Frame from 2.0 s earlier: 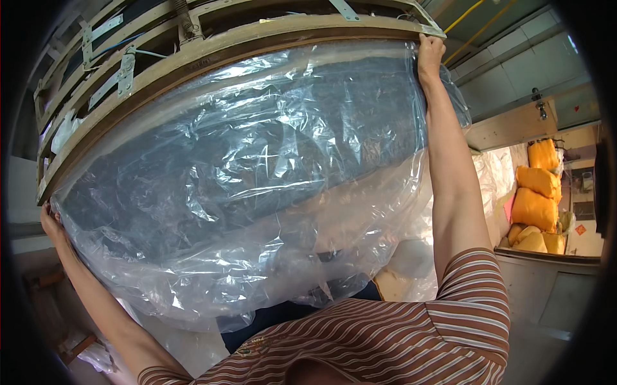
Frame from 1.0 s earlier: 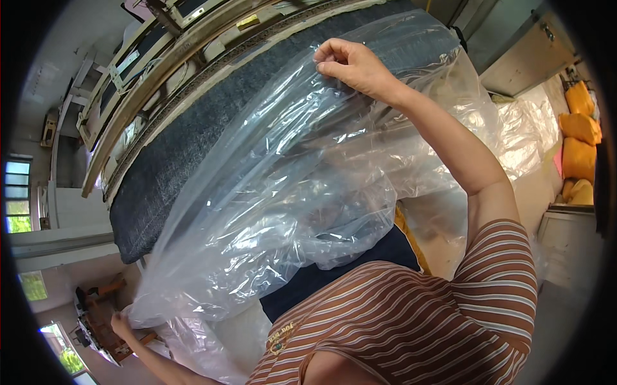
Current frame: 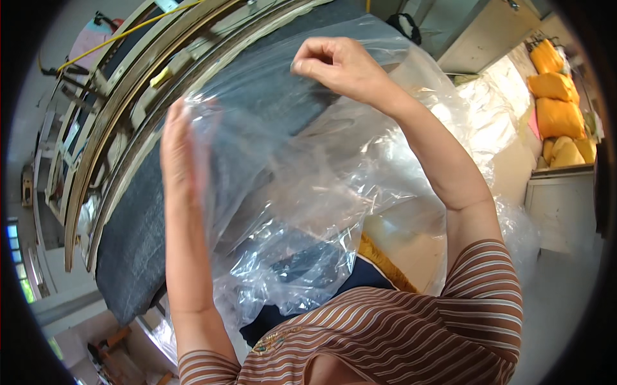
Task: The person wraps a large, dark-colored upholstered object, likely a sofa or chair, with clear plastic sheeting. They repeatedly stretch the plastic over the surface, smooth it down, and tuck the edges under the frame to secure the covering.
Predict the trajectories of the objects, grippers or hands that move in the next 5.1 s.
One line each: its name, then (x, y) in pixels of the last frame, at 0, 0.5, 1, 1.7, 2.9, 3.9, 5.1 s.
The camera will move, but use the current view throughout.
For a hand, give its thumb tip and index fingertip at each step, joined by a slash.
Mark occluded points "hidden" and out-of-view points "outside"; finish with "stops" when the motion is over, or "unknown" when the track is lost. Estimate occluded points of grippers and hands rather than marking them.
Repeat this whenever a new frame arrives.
large clear plastic sheet: (294, 178) (276, 195) (286, 191) (275, 177) (210, 276) (295, 277) (268, 240)
left hand: (186, 106)/(194, 95) (96, 301)/(97, 304) (92, 283)/(90, 285) (103, 299)/(102, 303) (94, 283)/(96, 281) (100, 242)/(101, 238) (100, 298)/(98, 298)
right hand: (301, 68)/(302, 74) (363, 38)/(364, 20) (425, 12)/(427, 11) (355, 9)/outside (250, 258)/(254, 253) unknown

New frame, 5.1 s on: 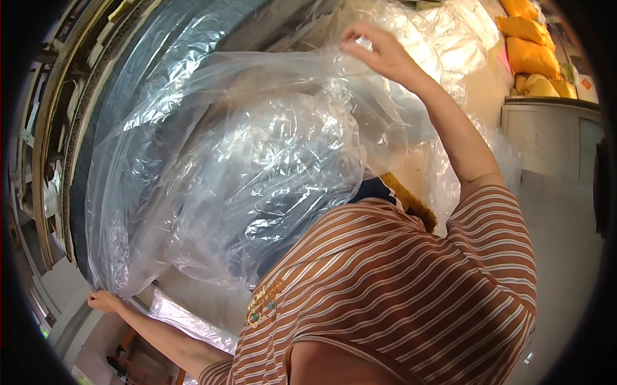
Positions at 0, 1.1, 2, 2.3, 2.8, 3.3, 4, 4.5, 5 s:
large clear plastic sheet: (241, 149) (244, 148) (211, 115) (207, 124) (217, 139) (167, 162) (174, 156) (158, 171) (152, 191)
left hand: (90, 291)/(90, 294) (90, 293)/(90, 296) (100, 306)/(100, 309) (109, 328)/(108, 326) (158, 368)/(156, 364) (96, 321)/(94, 312) (66, 240)/(70, 240) (72, 271)/(74, 264) (70, 283)/(71, 276)
right hand: (347, 52)/(353, 48) (401, 44)/(393, 53) outside outside outside unknown

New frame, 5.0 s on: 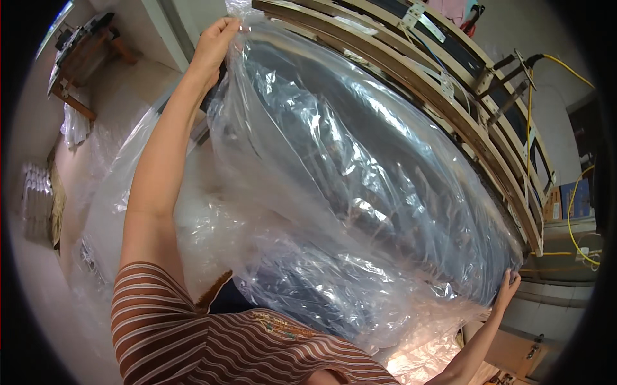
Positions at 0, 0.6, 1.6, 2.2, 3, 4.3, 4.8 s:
large clear plastic sheet: (342, 197) (333, 199) (405, 272) (398, 273) (330, 252) (421, 306) (427, 311)
left hand: (237, 22)/(244, 27) (233, 87)/(240, 84) (323, 58)/(326, 36) (346, 140)/(330, 143) (381, 122)/(366, 105) (433, 325)/(438, 322) (429, 325)/(451, 325)
right hand: (510, 272)/(513, 273) (513, 289)/(514, 291) (489, 273)/(490, 271) (465, 282)/(476, 278) (378, 338)/(402, 335) (453, 326)/(451, 316) (460, 327)/(470, 313)

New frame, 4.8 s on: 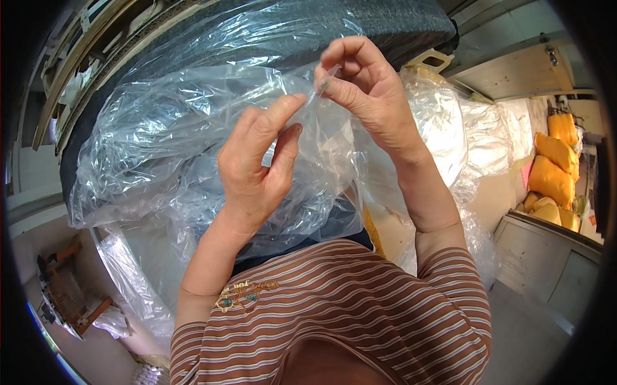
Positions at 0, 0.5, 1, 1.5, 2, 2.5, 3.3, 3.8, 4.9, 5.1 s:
large clear plastic sheet: (217, 135) (216, 141) (210, 133) (205, 131) (202, 129) (195, 137) (211, 97) (219, 84) (190, 103) (190, 108)
left hand: (292, 129)/(301, 99) (287, 148)/(318, 118) (294, 129)/(286, 91) (290, 120)/(296, 87) (283, 111)/(284, 80) (249, 84)/(256, 87) outside/(186, 5) outside/(185, 13) (161, 38)/(173, 34) (163, 46)/(174, 41)
right hand: (327, 84)/(322, 57) (336, 119)/(297, 95) (330, 70)/(330, 66) (331, 61)/(318, 22) (315, 73)/(317, 58) (283, 10)/(281, 11) outside outside outside outside

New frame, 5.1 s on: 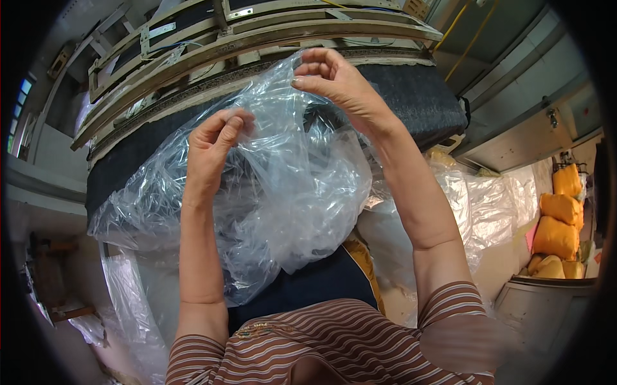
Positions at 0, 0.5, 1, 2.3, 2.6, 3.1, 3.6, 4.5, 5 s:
large clear plastic sheet: (255, 183) (257, 175) (263, 159) (255, 180) (283, 182) (319, 164) (332, 153) (353, 155) (328, 162)
left hand: (240, 120)/(249, 117) (231, 93)/(244, 104) (252, 62)/(245, 70) (256, 130)/(249, 121) (290, 141)/(286, 128) (320, 124)/(305, 111) (325, 111)/(316, 114) (334, 122)/(329, 111) (397, 188)/(381, 175)
right hand: (298, 82)/(303, 58) (306, 48)/(305, 55) (313, 53)/(319, 55) (308, 92)/(302, 99) (442, 77)/(427, 79) (455, 99)/(451, 95) (454, 95)/(452, 100) (453, 157)/(430, 137) (442, 152)/(433, 148)

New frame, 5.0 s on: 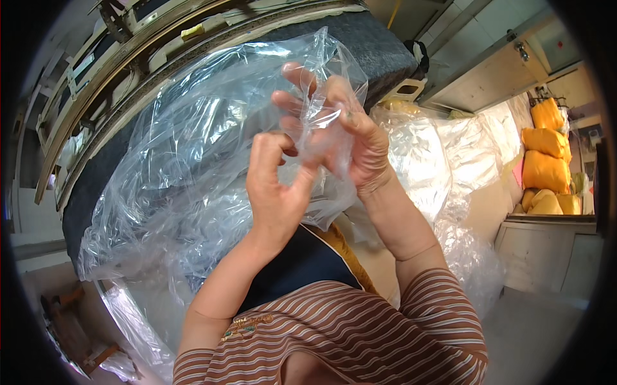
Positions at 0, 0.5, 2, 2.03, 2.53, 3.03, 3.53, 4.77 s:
large clear plastic sheet: (217, 159) (222, 168) (211, 215) (206, 217) (168, 191) (189, 167) (189, 160) (223, 199)
left hand: (321, 162)/(296, 151) (296, 172)/(289, 160) (142, 226)/(133, 209) (133, 227)/(127, 214) (57, 173)/(67, 164) (110, 117)/(112, 116) (117, 113)/(116, 129) (261, 302)/(268, 288)
right hand: (353, 108)/(347, 104) (347, 99)/(310, 46) (378, 15)/(369, 11) (377, 13)/(366, 11) outside (241, 29)/(252, 25) (256, 21)/(271, 16) (325, 56)/(315, 58)

